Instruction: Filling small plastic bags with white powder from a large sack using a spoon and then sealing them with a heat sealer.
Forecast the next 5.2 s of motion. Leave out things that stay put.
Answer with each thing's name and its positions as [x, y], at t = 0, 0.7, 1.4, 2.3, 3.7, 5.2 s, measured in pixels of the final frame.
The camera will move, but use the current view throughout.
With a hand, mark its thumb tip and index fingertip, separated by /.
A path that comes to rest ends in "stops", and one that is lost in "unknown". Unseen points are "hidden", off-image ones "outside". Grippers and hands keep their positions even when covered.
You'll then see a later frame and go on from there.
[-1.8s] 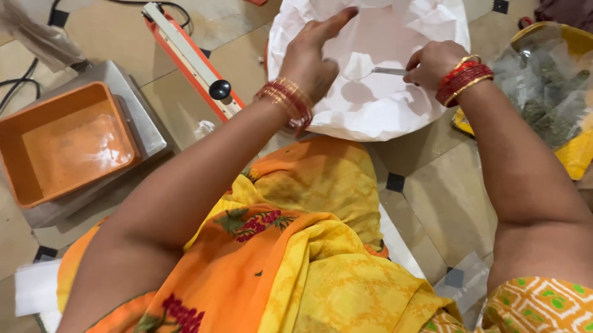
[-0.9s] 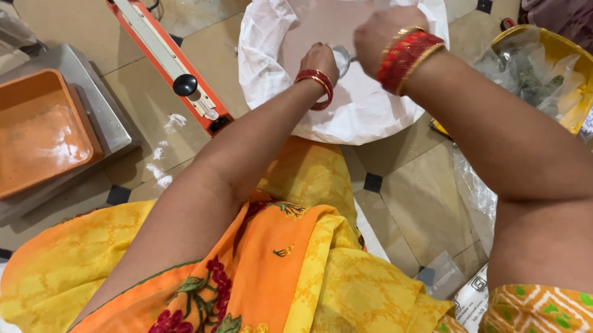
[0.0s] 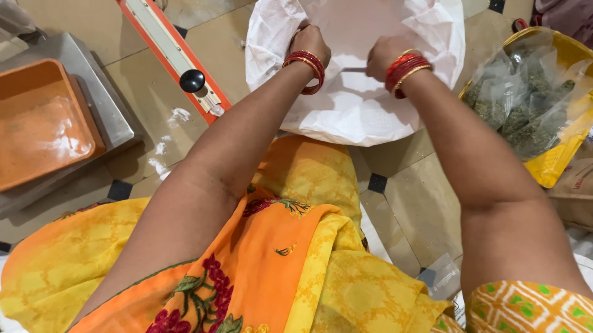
long metal spoon: [354, 69] [363, 48] [345, 83] [372, 29] [375, 43] [349, 78]
small clear plastic bag of white powder: hidden [333, 59] hidden hidden [329, 55] [369, 43]
left hand: [318, 50]/[315, 45] [319, 58]/[322, 51] [317, 53]/[321, 37] [314, 58]/[318, 41] [320, 60]/[323, 44] [376, 22]/[365, 21]
right hand: [370, 73]/[374, 68] [389, 47]/[395, 42] [364, 75]/[368, 73] [397, 37]/[401, 35] [402, 46]/[407, 47] [388, 19]/[392, 18]

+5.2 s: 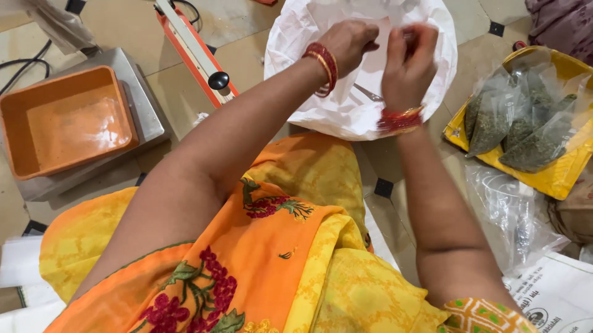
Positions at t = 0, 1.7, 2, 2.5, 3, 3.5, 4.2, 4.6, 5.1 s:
long metal spoon: [365, 92] [365, 92] [365, 92] [365, 92] [365, 92] [363, 72] [377, 78] [390, 86] [405, 70]
small clear plastic bag of white powder: [372, 60] hidden hidden [116, 79] [103, 108] [97, 105] stops
left hand: [378, 41]/[368, 39] outside unknown
right hand: [387, 37]/[391, 36] [368, 74]/[372, 45] [353, 91]/[357, 64] [307, 171]/[305, 161] [354, 132]/[354, 119] [382, 85]/[389, 79] [402, 90]/[410, 83] [413, 106]/[426, 100] [435, 86]/[435, 82]

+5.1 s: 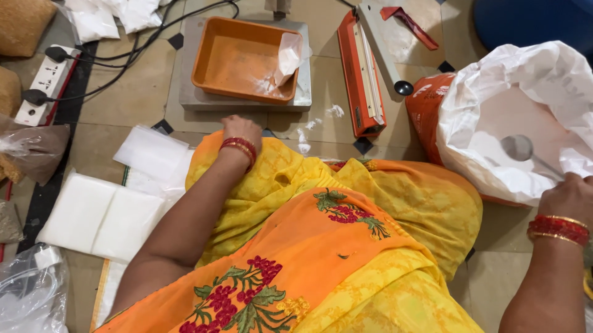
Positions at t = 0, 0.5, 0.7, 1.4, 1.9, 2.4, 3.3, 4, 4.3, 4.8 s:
long metal spoon: [543, 164] [433, 92] [365, 47] [323, 63] [327, 69] [332, 73] [572, 155] [499, 182] stops
small clear plastic bag of white powder: [289, 56] [291, 66] [294, 70] [292, 71] [290, 71] [292, 71] [293, 65] [288, 73] [288, 73] [279, 74]
left hand: [261, 135]/[249, 132] [267, 56]/[282, 58] [261, 58]/[291, 59] [265, 56]/[278, 60] [264, 57]/[281, 63] [265, 56]/[282, 64] [271, 56]/[283, 66] [268, 75]/[250, 66] [230, 150]/[209, 147] [291, 103]/[273, 89]

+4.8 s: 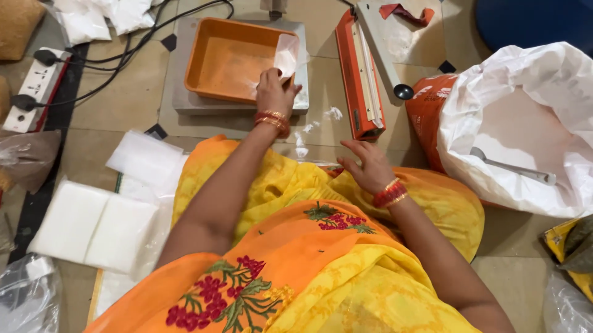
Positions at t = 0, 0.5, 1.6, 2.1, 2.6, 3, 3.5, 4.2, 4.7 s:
small clear plastic bag of white powder: [286, 58] [298, 50] [356, 138] [361, 130] [359, 122] stops
orange heat sealer with grey lever: [367, 68] [367, 68] [367, 68] [367, 68] [367, 68] [366, 100] [367, 101] [370, 98] [369, 95]
left hand: [298, 89]/[280, 74] [295, 55]/[291, 55] [354, 121]/[350, 122] [356, 129]/[352, 135] [353, 124]/[347, 126] [353, 123]/[346, 125] [348, 113]/[347, 119] [349, 113]/[352, 120] [351, 120]/[349, 124]
right hand: [343, 162]/[345, 144] [350, 164]/[351, 157] [369, 141]/[375, 142] [381, 126]/[385, 128] [405, 116]/[407, 111] [382, 115]/[394, 100] [382, 113]/[395, 110] [391, 111]/[397, 110] [390, 110]/[396, 111]

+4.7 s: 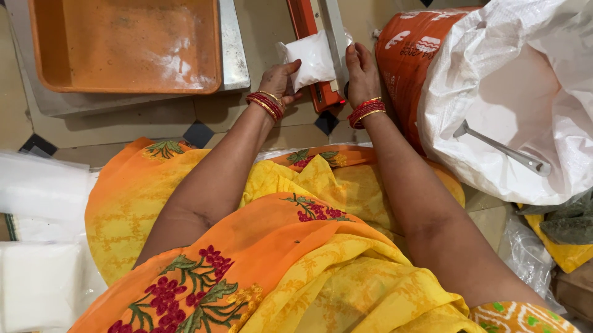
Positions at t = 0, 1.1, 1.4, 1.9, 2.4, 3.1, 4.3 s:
small clear plastic bag of white powder: [312, 60] [309, 63] [314, 63] [296, 73] [279, 92] [279, 99] hidden
orange heat sealer with grey lever: [322, 30] [308, 28] stops
left hand: [299, 61]/[297, 65] [306, 67]/[301, 69] [305, 64]/[299, 66] [282, 77]/[270, 62] [274, 92]/[272, 86] [273, 91]/[270, 87] [42, 205]/[4, 193]
right hand: [351, 47]/[358, 43] [327, 81]/[322, 66] [305, 97]/[303, 89] [300, 81]/[300, 69] [296, 78]/[285, 76] [286, 92]/[283, 85] [335, 172]/[336, 151]

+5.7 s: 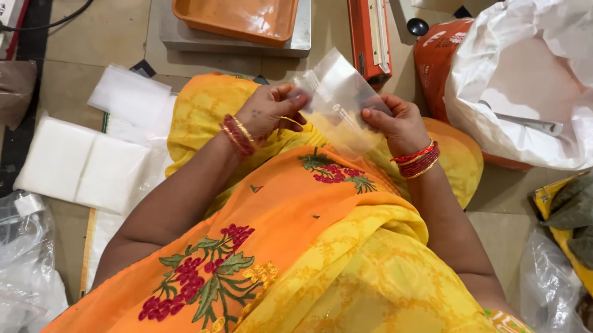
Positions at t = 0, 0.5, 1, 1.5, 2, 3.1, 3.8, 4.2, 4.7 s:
long metal spoon: [519, 119] [519, 119] [519, 119] [519, 119] [504, 114] [509, 67] [510, 112] [551, 107] outside
empty clear plastic bag: [337, 102] [336, 94] [336, 90] [339, 113] [330, 111] [319, 102] [323, 94] [458, 59] hidden
left hand: [301, 91]/[308, 99] [300, 88]/[296, 105] [303, 88]/[293, 97] [332, 107]/[325, 112] [332, 110]/[340, 108] [338, 106]/[347, 93] [344, 107]/[351, 93] [490, 76]/[511, 55] [501, 87]/[524, 83]
right hand: [367, 111]/[367, 104] [383, 110]/[384, 110] [382, 104]/[380, 102] [358, 125]/[358, 123] [505, 113]/[513, 111] [512, 85]/[513, 83] [505, 120]/[514, 124] [536, 124]/[543, 124] outside

